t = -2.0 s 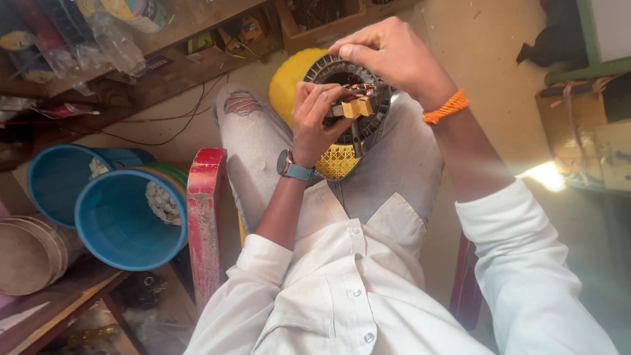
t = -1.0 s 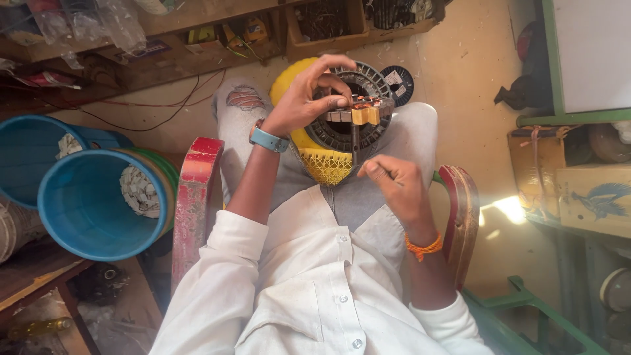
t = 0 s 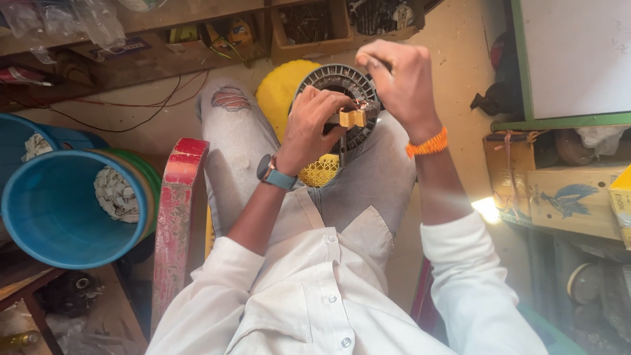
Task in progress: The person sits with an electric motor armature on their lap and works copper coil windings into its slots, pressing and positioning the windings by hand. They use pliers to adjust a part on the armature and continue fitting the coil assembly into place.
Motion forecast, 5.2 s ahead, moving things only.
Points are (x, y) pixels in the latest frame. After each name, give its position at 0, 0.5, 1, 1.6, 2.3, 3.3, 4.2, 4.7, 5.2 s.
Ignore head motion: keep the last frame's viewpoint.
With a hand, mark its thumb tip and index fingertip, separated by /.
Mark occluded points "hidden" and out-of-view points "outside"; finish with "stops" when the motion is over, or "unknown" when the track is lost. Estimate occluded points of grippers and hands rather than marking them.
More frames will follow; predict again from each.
left hand: (348, 130)/(346, 101) (341, 102)/(332, 44) (342, 105)/(347, 83) (345, 122)/(348, 105) (343, 103)/(338, 67) (347, 123)/(344, 100) (346, 100)/(335, 47) (340, 105)/(337, 61) (336, 106)/(332, 65)
right hand: (367, 56)/(362, 56) (354, 82)/(354, 80) (349, 162)/(351, 165) (375, 108)/(376, 106) (343, 96)/(351, 93) (385, 130)/(388, 128) (346, 81)/(352, 82) (345, 130)/(352, 127) (348, 127)/(351, 122)

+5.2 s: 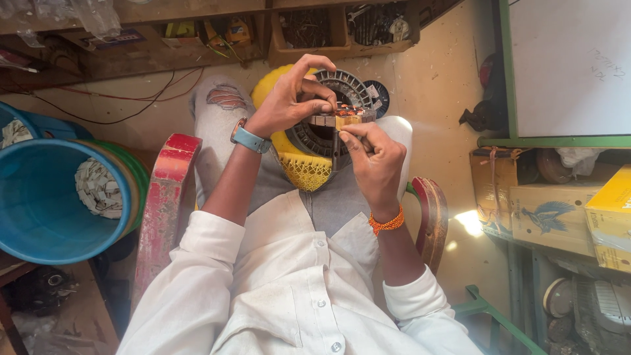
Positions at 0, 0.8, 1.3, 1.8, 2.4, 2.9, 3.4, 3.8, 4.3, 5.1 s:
motor armature with copper windings: (341, 117) (345, 130) (343, 128) (342, 128) (344, 122) stops
left hand: (333, 111)/(330, 71) (332, 124)/(332, 89) (329, 132)/(330, 97) (330, 128)/(333, 109) (340, 141)/(347, 112) (330, 129)/(342, 108) (333, 130)/(337, 107) (331, 101)/(317, 39) (330, 112)/(332, 65) (337, 127)/(340, 109)
right hand: (343, 133)/(346, 128) (331, 170)/(333, 164) (353, 184)/(345, 193) (336, 178)/(330, 175) (357, 175)/(352, 173) (369, 113)/(369, 112) (341, 78)/(343, 74) (331, 73)/(341, 70) (339, 150)/(342, 152) (372, 121)/(377, 119)

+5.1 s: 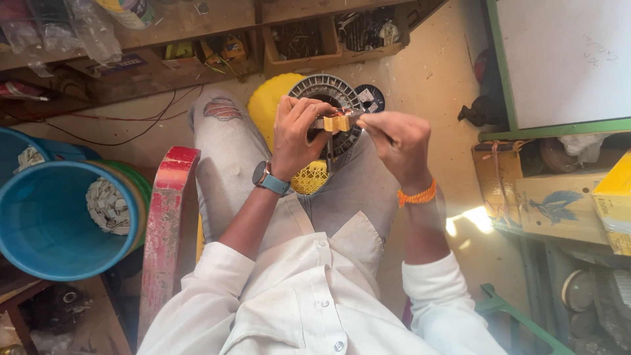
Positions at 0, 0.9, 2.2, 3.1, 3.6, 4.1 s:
left hand: (330, 131)/(331, 112) (325, 103)/(317, 65) (334, 130)/(334, 114) (338, 130)/(334, 114) (332, 132)/(324, 89) (329, 115)/(333, 68)
right hand: (361, 121)/(366, 119) (332, 72)/(336, 70) (361, 127)/(367, 124) (357, 117)/(360, 118) (331, 79)/(333, 76) (323, 114)/(327, 110)

